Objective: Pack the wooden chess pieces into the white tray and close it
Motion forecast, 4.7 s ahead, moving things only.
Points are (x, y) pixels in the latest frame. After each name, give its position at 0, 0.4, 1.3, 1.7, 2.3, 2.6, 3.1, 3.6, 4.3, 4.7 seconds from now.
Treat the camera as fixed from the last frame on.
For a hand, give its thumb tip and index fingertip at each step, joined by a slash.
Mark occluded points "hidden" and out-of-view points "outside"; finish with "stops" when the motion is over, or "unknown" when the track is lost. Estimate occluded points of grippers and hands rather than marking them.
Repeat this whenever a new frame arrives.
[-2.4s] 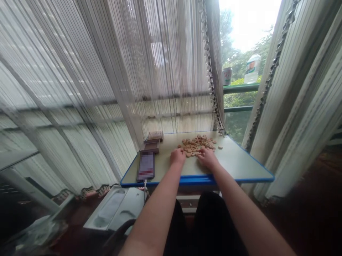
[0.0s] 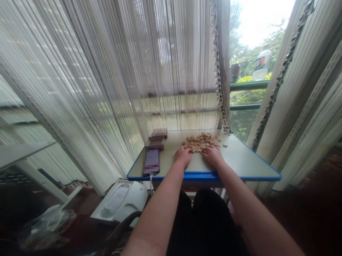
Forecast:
white shallow tray: (156, 142) (156, 142) (154, 145) (155, 144) (155, 142) (158, 137) (196, 147) (205, 159) (206, 154) (206, 154)
left hand: (190, 153)/(192, 150) (188, 151)/(189, 146) (145, 139)/(146, 139) (149, 143)/(150, 144) (147, 143)/(148, 141) (151, 139)/(152, 137) (186, 145)/(186, 140) (193, 148)/(191, 150) (182, 141)/(183, 141) (181, 143)/(184, 141)
right hand: (203, 152)/(202, 151) (203, 151)/(202, 149) (163, 137)/(164, 137) (162, 142)/(164, 141) (162, 142)/(164, 137) (168, 136)/(168, 133) (208, 149)/(205, 143) (216, 157)/(211, 154) (203, 142)/(202, 142) (204, 145)/(204, 147)

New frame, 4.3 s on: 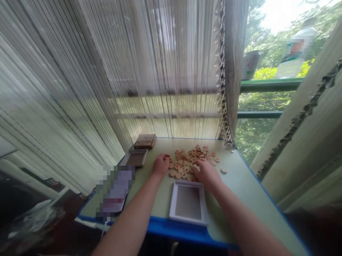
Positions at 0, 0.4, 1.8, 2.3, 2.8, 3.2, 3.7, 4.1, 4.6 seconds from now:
round wooden chess piece: hidden hidden (195, 172) (186, 179) (185, 166) (185, 167) (185, 185) stops
left hand: (168, 159)/(170, 158) (167, 162)/(171, 159) (170, 160)/(167, 159) (173, 157)/(172, 155) (183, 169)/(184, 165) (183, 170)/(185, 167) (179, 182)/(179, 182) stops
right hand: (194, 167)/(193, 165) (195, 172)/(195, 172) (196, 173)/(194, 174) (188, 185)/(184, 184) (186, 175)/(184, 169) (184, 175)/(184, 172) (186, 190)/(188, 188) (183, 191)/(184, 188) (182, 189)/(183, 186)

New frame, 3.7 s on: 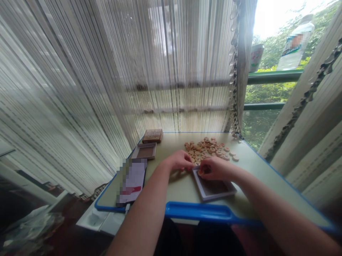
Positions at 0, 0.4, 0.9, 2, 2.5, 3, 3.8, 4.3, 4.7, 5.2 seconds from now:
left hand: (195, 167)/(194, 168) (197, 168)/(196, 168) (197, 167)/(195, 167) (189, 151)/(188, 155) (180, 141)/(182, 145) (182, 141)/(182, 146) (185, 147)/(185, 147) (185, 144)/(183, 146) stops
right hand: (202, 174)/(204, 173) (200, 175)/(200, 174) (199, 173)/(198, 171) (198, 172)/(197, 170) (197, 157)/(196, 156) (186, 144)/(189, 145) (187, 147)/(189, 147) (186, 143)/(187, 143) (183, 141)/(185, 143) (184, 141)/(185, 143)

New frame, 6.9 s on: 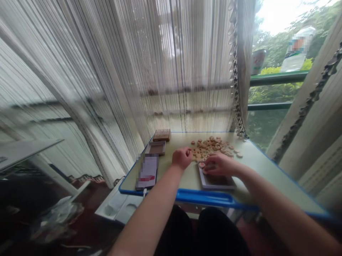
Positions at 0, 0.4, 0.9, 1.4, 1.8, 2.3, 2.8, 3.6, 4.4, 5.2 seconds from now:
right hand: (207, 172)/(206, 168) (207, 172)/(206, 170) (206, 170)/(205, 171) (204, 171)/(204, 171) (203, 164)/(202, 165) (204, 162)/(201, 164) (203, 165)/(201, 165) (204, 165)/(201, 165) (204, 165)/(200, 165) (205, 171)/(204, 171)

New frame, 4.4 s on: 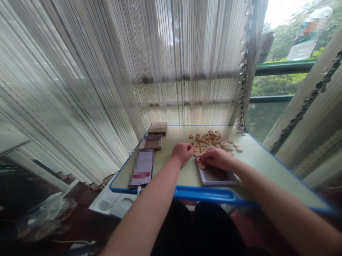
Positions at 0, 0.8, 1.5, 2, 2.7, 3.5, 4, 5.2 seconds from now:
round wooden chess piece: hidden hidden hidden hidden hidden (191, 137) (191, 135) (206, 145)
left hand: (193, 148)/(191, 151) (192, 148)/(191, 151) (191, 148)/(190, 152) (191, 147)/(190, 150) (184, 130)/(185, 129) (190, 136)/(190, 136) (190, 135)/(190, 132) (198, 149)/(197, 145)
right hand: (203, 160)/(198, 161) (204, 167)/(202, 167) (203, 166)/(202, 164) (209, 150)/(206, 146) (194, 134)/(192, 133) (190, 138)/(193, 138) (190, 135)/(192, 134) (207, 147)/(206, 145)

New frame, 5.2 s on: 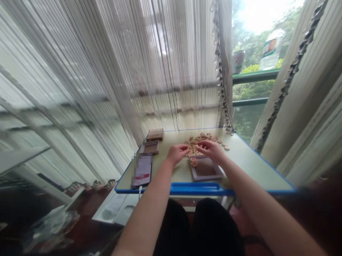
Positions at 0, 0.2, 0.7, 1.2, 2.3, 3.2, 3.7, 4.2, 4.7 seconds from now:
round wooden chess piece: (196, 146) (197, 147) (193, 159) (193, 158) (192, 158) (192, 158) (192, 158) (192, 158) hidden
round wooden chess piece: hidden hidden hidden hidden hidden hidden (208, 141) (198, 149) (194, 154)
right hand: (196, 148)/(196, 146) (197, 149)/(196, 146) (194, 158)/(193, 157) (193, 159)/(193, 159) (202, 150)/(198, 149) (213, 138)/(212, 137) (207, 142)/(205, 141) (198, 152)/(196, 148) (196, 155)/(192, 153)

